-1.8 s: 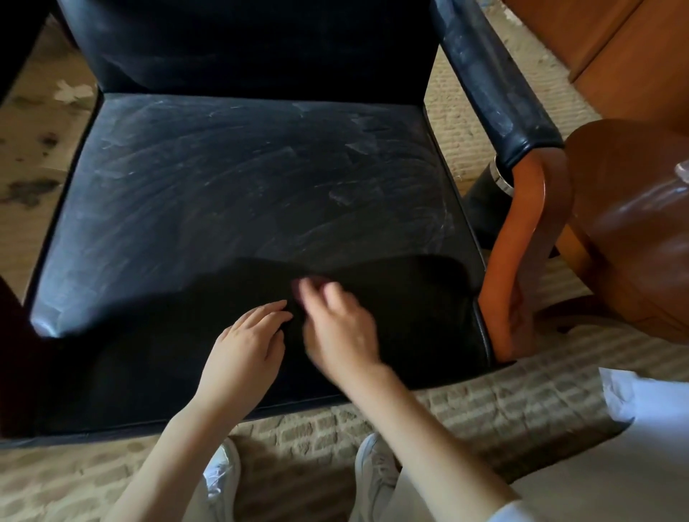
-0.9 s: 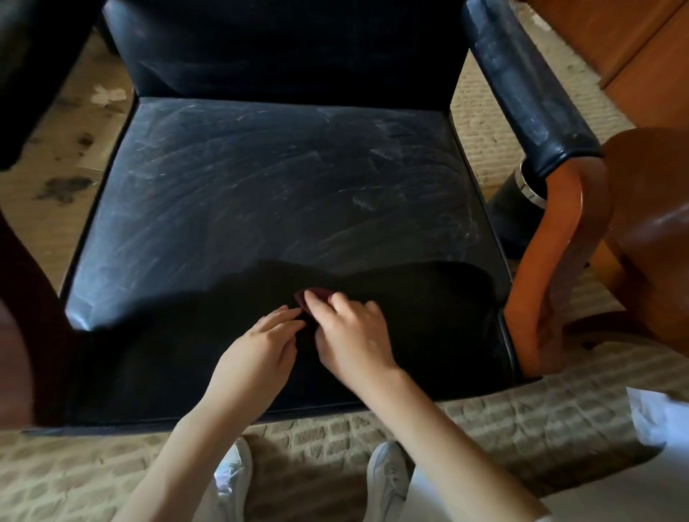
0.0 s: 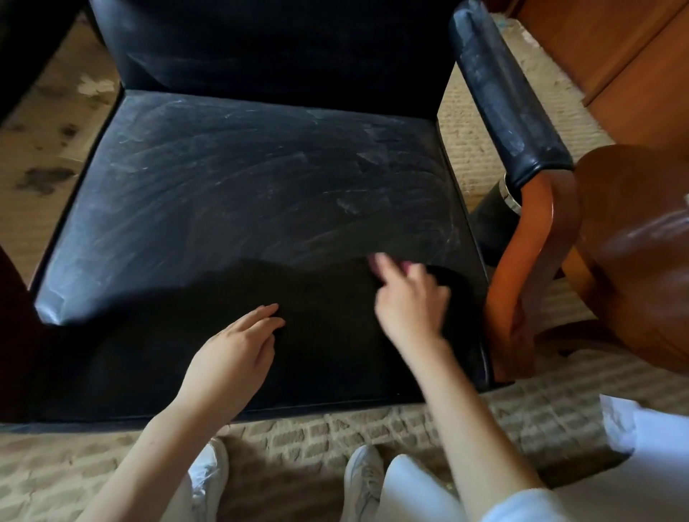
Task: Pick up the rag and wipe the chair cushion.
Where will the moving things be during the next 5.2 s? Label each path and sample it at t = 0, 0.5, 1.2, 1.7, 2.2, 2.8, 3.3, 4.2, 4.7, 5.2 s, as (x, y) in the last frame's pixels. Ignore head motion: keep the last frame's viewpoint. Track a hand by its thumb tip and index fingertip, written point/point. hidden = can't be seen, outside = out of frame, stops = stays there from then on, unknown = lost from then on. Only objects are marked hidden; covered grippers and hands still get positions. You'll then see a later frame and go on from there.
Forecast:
maroon rag: (388, 267) (287, 284) (314, 264) (335, 255) (198, 278) (113, 305) (240, 246) (77, 306) (97, 237) (71, 265)
left hand: (271, 335)/(284, 316) (270, 334)/(284, 319) (261, 327)/(277, 311) (199, 328)/(213, 311) (126, 356)/(146, 335) (82, 374)/(110, 374) (67, 380)/(108, 365) (58, 363)/(88, 335) (113, 371)/(106, 341) (104, 358)/(107, 315)
right hand: (390, 285)/(386, 249) (295, 305)/(280, 266) (312, 286)/(312, 246) (336, 270)/(343, 238) (207, 303)/(196, 262) (108, 347)/(97, 295) (237, 266)/(237, 232) (109, 322)/(87, 309) (133, 239)/(104, 227) (100, 258)/(63, 246)

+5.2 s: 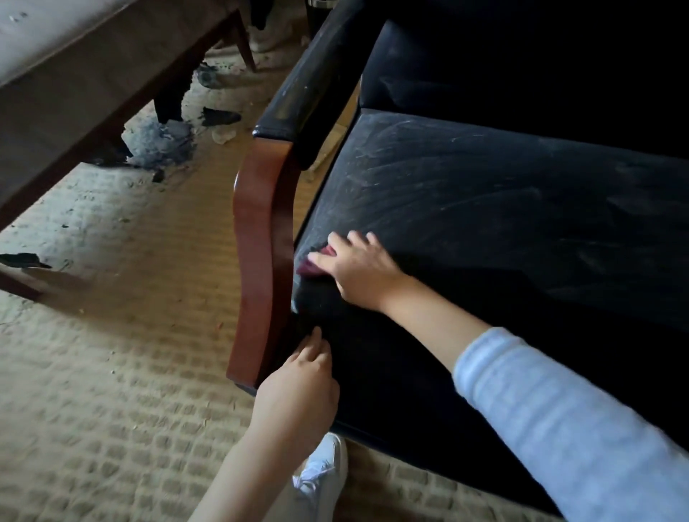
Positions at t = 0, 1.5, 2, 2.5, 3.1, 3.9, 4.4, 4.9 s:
maroon rag: (314, 264) (310, 292) (302, 235) (326, 310) (577, 376) outside (640, 398) outside
left hand: (334, 361)/(336, 318) (331, 357)/(335, 324) (329, 356)/(332, 322) (333, 360)/(333, 334) (572, 350)/(546, 353) (674, 398)/(650, 398) (645, 337)/(656, 392) (517, 339)/(526, 328)
right hand: (337, 263)/(311, 246) (317, 306)/(287, 297) (310, 253)/(296, 256) (344, 321)/(309, 317) (613, 343)/(604, 368) outside outside/(668, 409) outside

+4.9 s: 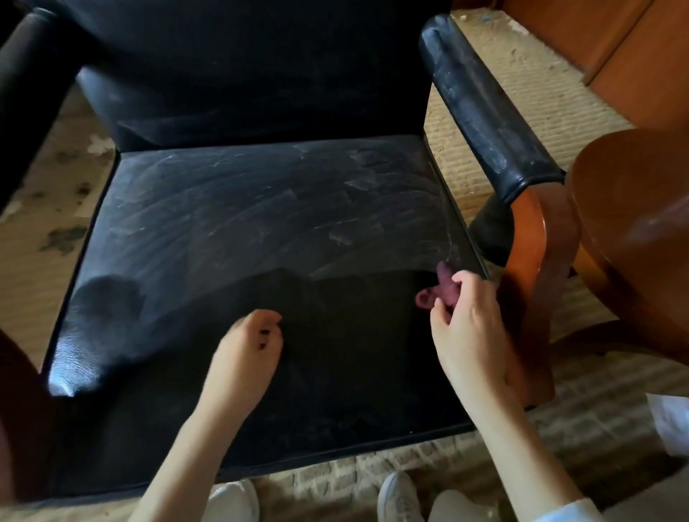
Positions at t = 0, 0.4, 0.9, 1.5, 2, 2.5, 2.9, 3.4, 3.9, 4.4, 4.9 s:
maroon rag: (441, 290) (421, 292) (263, 350) (332, 279) (428, 266) (397, 271) (469, 279) (465, 296) (460, 349) (451, 385) (429, 344)
left hand: (278, 330)/(286, 317) (204, 369)/(197, 332) (204, 371)/(195, 329) (250, 364)/(240, 321) (253, 365)/(245, 321) (254, 367)/(246, 329) (270, 362)/(252, 323) (322, 393)/(318, 348) (322, 393)/(317, 346) (246, 419)/(247, 377) (237, 411)/(238, 375)
right hand: (434, 304)/(448, 287) (412, 313)/(424, 295) (274, 397)/(262, 353) (336, 312)/(335, 286) (421, 300)/(426, 269) (395, 295)/(398, 267) (465, 301)/(478, 277) (474, 313)/(465, 280) (475, 385)/(466, 355) (463, 448)/(431, 396) (435, 375)/(438, 334)

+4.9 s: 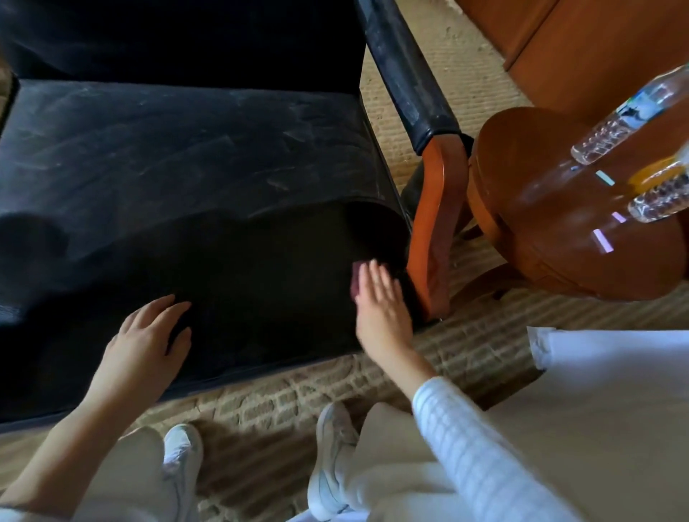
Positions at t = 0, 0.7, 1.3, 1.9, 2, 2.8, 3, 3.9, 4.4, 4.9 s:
maroon rag: (361, 278) (257, 340) (292, 196) (198, 232) (216, 224) (198, 216) (298, 189) (256, 183) (56, 254) (194, 190)
left hand: (185, 335)/(184, 306) (141, 331)/(144, 317) (157, 306)/(166, 277) (161, 310)/(161, 285) (168, 323)/(163, 286) (170, 322)/(165, 286) (171, 330)/(163, 292) (58, 309)/(65, 290) outside (24, 293)/outside
right hand: (364, 303)/(368, 269) (240, 389)/(229, 349) (296, 213)/(293, 198) (179, 268)/(181, 257) (217, 249)/(213, 236) (197, 235)/(190, 214) (291, 201)/(297, 185) (254, 196)/(255, 174) (72, 278)/(52, 256) (194, 205)/(195, 180)

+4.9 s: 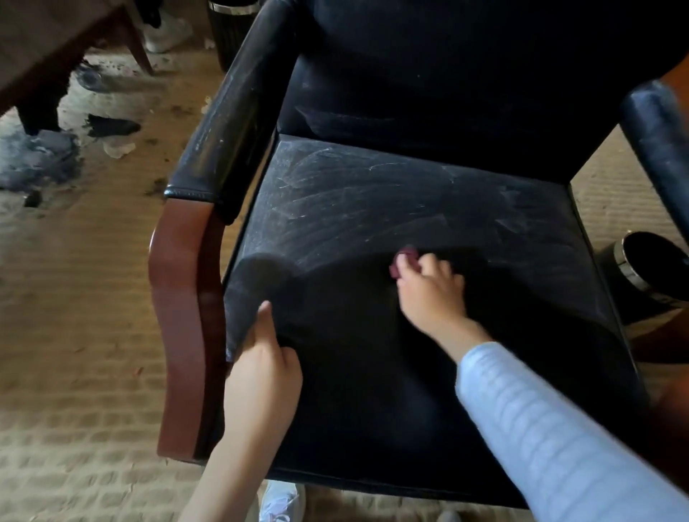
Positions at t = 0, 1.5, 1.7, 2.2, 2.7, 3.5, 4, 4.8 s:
maroon rag: (406, 262) (388, 234) (444, 231) (254, 262) (407, 213) (264, 227) (252, 269) (386, 207)
left hand: (276, 343)/(266, 294) (314, 338)/(297, 294) (316, 337)/(296, 291) (309, 337)/(307, 304) (308, 324)/(301, 287) (302, 353)/(298, 333) (304, 337)/(295, 306) (310, 331)/(293, 295)
right hand: (404, 278)/(406, 252) (392, 253)/(382, 227) (445, 250)/(444, 226) (267, 271)/(241, 249) (405, 229)/(405, 210) (276, 229)/(248, 221) (268, 266)/(233, 261) (394, 223)/(387, 207)

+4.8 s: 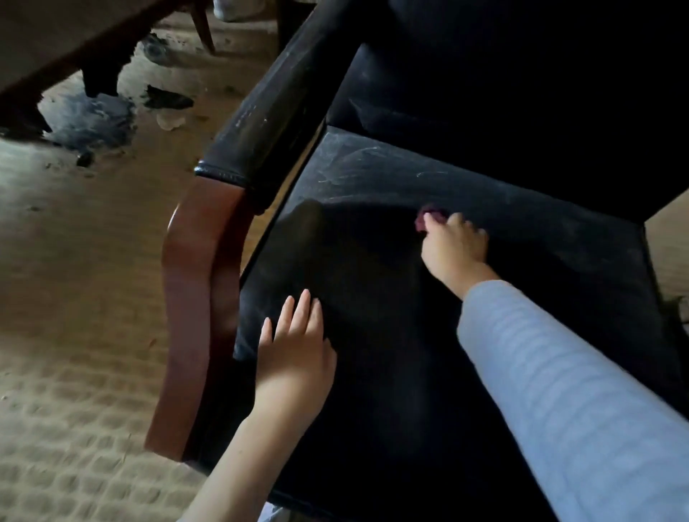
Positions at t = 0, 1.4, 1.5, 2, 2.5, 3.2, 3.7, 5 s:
maroon rag: (430, 219) (410, 202) (316, 209) (306, 205) (516, 218) (685, 399) outside (652, 394)
left hand: (326, 342)/(314, 299) (330, 329)/(318, 289) (326, 334)/(318, 298) (323, 336)/(320, 310) (334, 331)/(319, 294) outside/(681, 377) outside (511, 418)/(508, 345)
right hand: (435, 238)/(430, 219) (420, 221)/(418, 204) (322, 222)/(319, 204) (312, 217)/(312, 197) (528, 225)/(521, 213) outside outside (665, 414)/outside

